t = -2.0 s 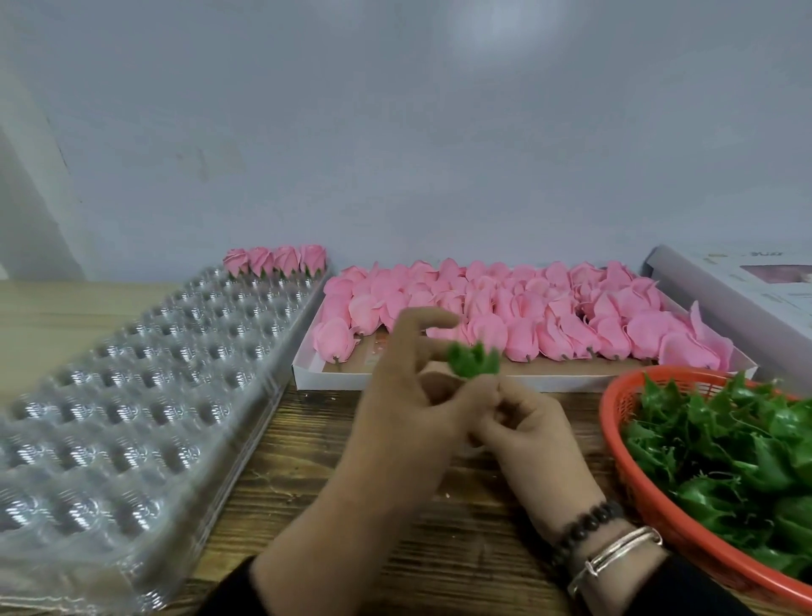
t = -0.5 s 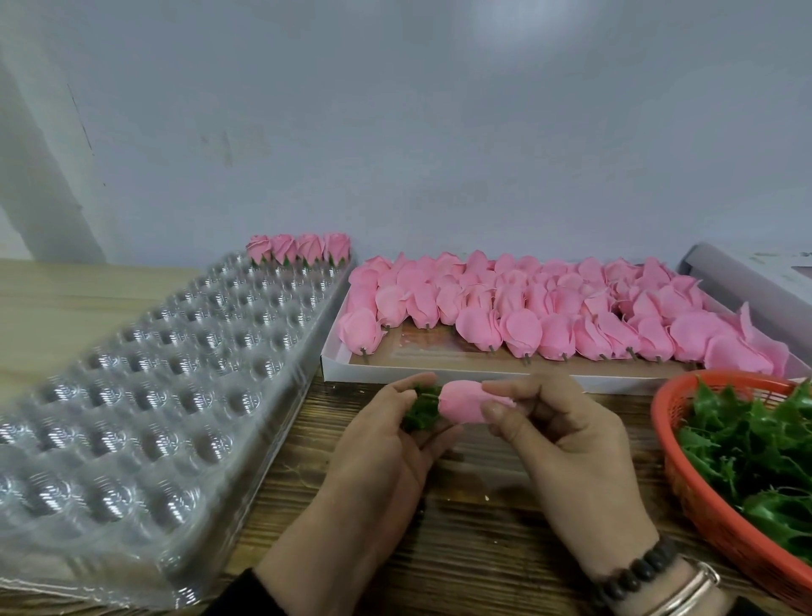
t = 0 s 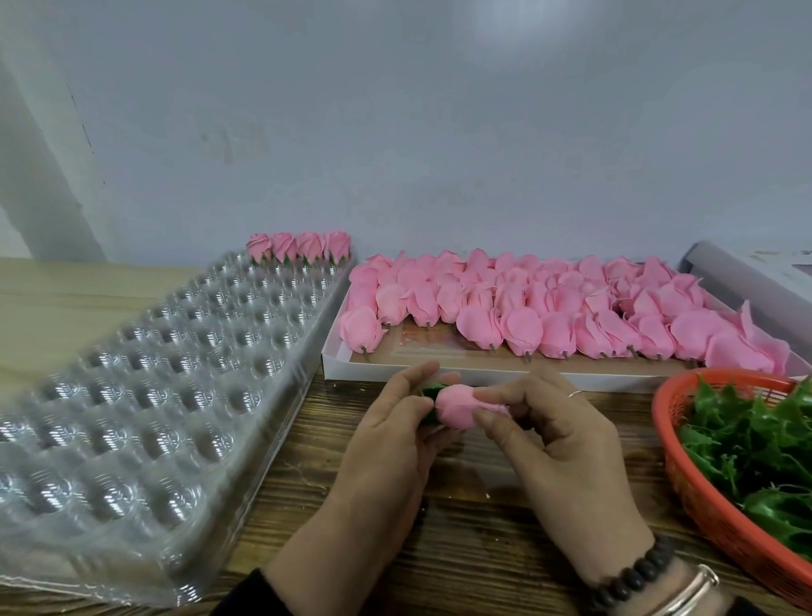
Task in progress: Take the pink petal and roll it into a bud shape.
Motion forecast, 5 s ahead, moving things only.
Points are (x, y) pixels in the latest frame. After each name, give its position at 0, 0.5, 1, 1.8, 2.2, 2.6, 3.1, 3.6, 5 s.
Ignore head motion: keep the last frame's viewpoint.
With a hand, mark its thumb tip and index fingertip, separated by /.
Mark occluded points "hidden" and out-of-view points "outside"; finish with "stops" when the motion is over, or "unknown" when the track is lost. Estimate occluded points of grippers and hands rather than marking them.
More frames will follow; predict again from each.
pink foam rose bud: (464, 405) (476, 402) (460, 437) (413, 399) (408, 400) (411, 392) (458, 425) (461, 432) (478, 426)
green plastic calyx: (430, 401) (453, 397) (455, 410) (457, 432) (446, 430) (445, 435) hidden hidden hidden
left hand: (425, 399)/(446, 365) (479, 426)/(485, 354) (490, 444)/(468, 454) (470, 379)/(487, 382) (456, 372)/(484, 383) (491, 385)/(496, 394) (481, 448)/(475, 355) (492, 457)/(462, 442) (525, 431)/(520, 434)
right hand: (468, 417)/(465, 408) (480, 410)/(473, 400) (458, 428)/(444, 435) (427, 457)/(451, 418) (418, 464)/(438, 413) (433, 437)/(429, 435) (435, 450)/(428, 407) (449, 443)/(456, 428) (434, 489)/(429, 372)

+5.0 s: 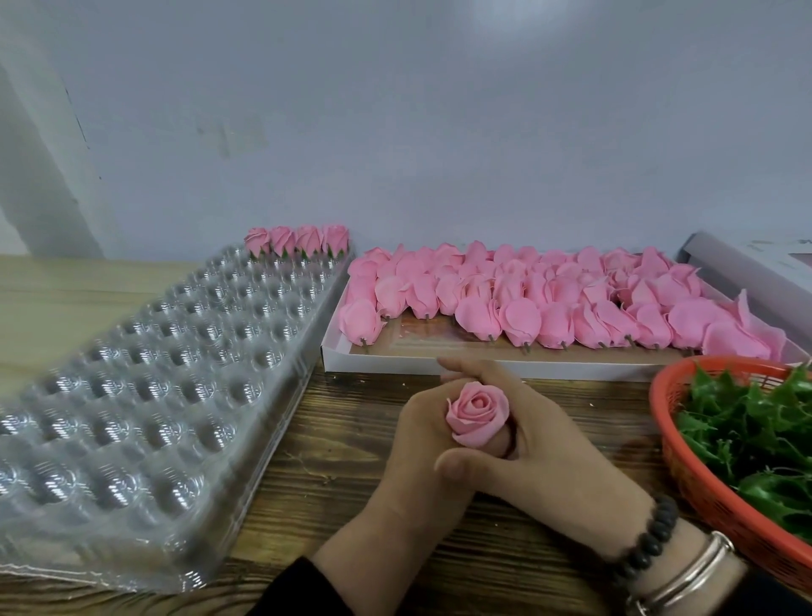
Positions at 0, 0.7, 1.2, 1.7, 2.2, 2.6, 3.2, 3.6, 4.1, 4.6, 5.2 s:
pink foam rose bud: (477, 413) (461, 402) (431, 399) (453, 406) (446, 406) (453, 408) (465, 411) (462, 406) (460, 400) (455, 430) (465, 417)
left hand: (524, 418)/(518, 421) (494, 418)/(512, 414) (493, 399)/(486, 419) (490, 409)/(499, 422) (509, 414)/(509, 401) (493, 411)/(517, 419) (489, 424)/(505, 447) (493, 400)/(517, 416) (489, 407)/(504, 441) (483, 403)/(511, 413) (502, 417)/(516, 428)
right hand: (434, 473)/(428, 361) (388, 422)/(395, 372) (425, 377)/(399, 343) (393, 430)/(389, 366) (450, 365)/(431, 370) (437, 366)/(395, 366) (398, 452)/(392, 357) (426, 373)/(389, 375) (400, 431)/(399, 354) (436, 368)/(393, 374) (411, 418)/(388, 366)

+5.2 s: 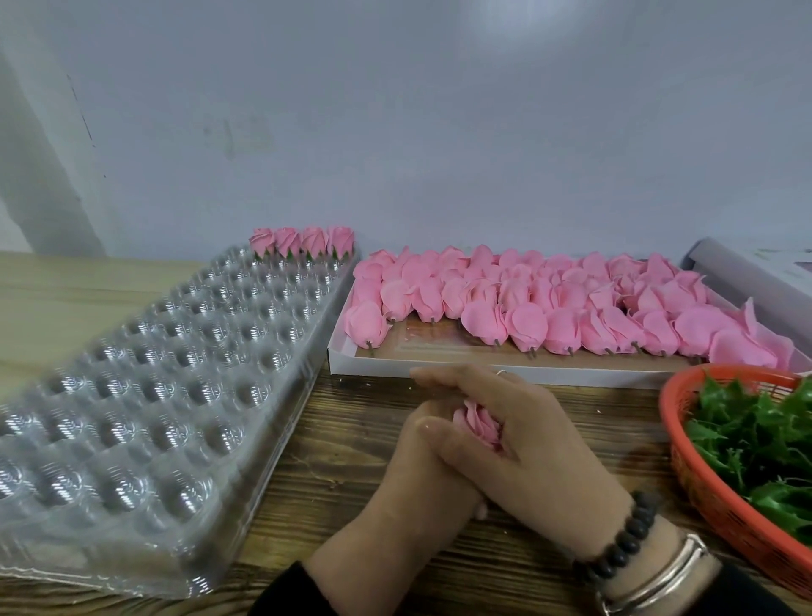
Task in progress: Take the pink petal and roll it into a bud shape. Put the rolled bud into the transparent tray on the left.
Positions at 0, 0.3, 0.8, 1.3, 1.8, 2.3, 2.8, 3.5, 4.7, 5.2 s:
pink foam rose bud: (477, 423) (457, 404) (384, 378) (406, 388) (442, 366) (436, 374) (406, 346) hidden hidden hidden
green plastic calyx: hidden hidden hidden (453, 412) (480, 388) (477, 389) (446, 359) hidden hidden hidden
left hand: (512, 423)/(528, 435) (504, 412)/(509, 416) (449, 365)/(453, 339) (443, 354)/(479, 361) (494, 384)/(424, 339) (479, 387)/(458, 358) (442, 351)/(427, 322) unknown
right hand: (424, 424)/(399, 370) (412, 426)/(408, 334) (422, 431)/(427, 392) (431, 433)/(430, 381) (451, 402)/(466, 377) (450, 410)/(461, 372) (463, 388)/(466, 365) unknown

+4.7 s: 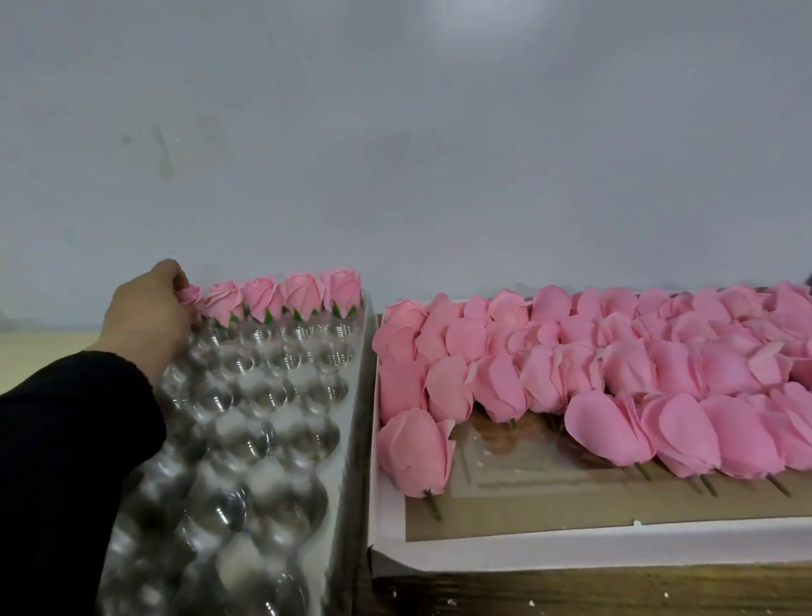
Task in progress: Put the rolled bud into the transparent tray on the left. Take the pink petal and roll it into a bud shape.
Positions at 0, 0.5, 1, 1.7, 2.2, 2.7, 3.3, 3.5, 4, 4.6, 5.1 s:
pink foam rose bud: (608, 428) (608, 428) (608, 428) (608, 428) (608, 428) (583, 423) outside outside outside outside outside

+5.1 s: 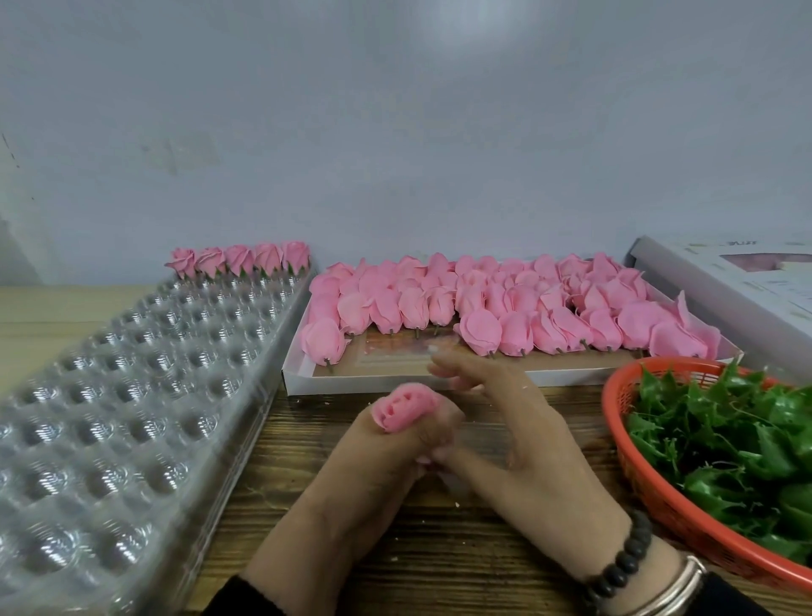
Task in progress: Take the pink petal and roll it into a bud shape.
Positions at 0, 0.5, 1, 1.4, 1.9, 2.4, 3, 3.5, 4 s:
pink foam rose bud: (406, 406) (411, 401) (430, 413) (401, 398) (402, 408) (392, 405) (407, 412) (404, 406) (445, 435)
left hand: (472, 438)/(467, 427) (473, 433)/(457, 407) (490, 456)/(470, 412) (474, 416)/(457, 409) (447, 391)/(460, 394) (410, 369)/(431, 397) (459, 383)/(470, 387) (468, 419)/(434, 416) (489, 465)/(447, 330)
right hand: (424, 453)/(422, 370) (452, 394)/(441, 423) (457, 407)/(459, 425) (478, 407)/(470, 388) (421, 448)/(446, 467) (412, 440)/(424, 452) (403, 460)/(419, 421) (442, 415)/(444, 379) (424, 447)/(426, 435)

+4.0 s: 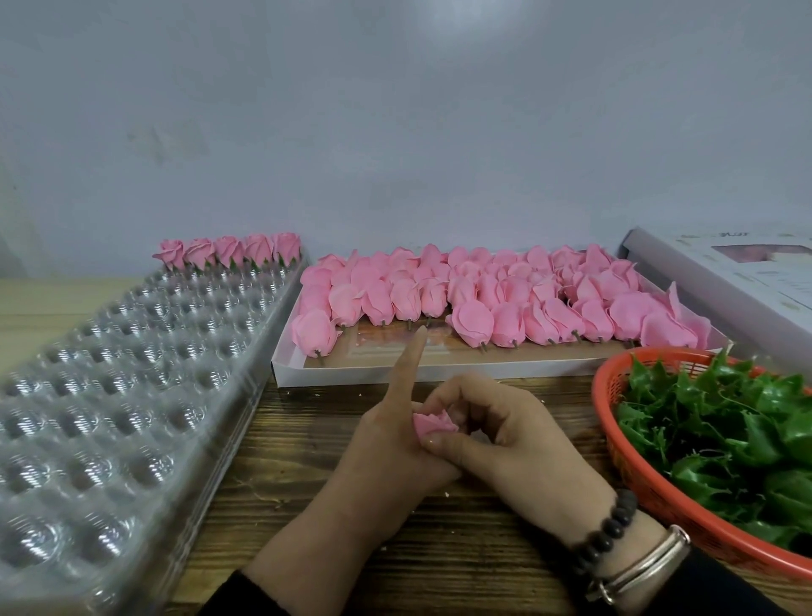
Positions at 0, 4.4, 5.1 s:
pink foam rose bud: (434, 425) (444, 412) (464, 378)
right hand: (413, 438)/(415, 425) (435, 411)/(432, 390) (464, 384)/(463, 364)

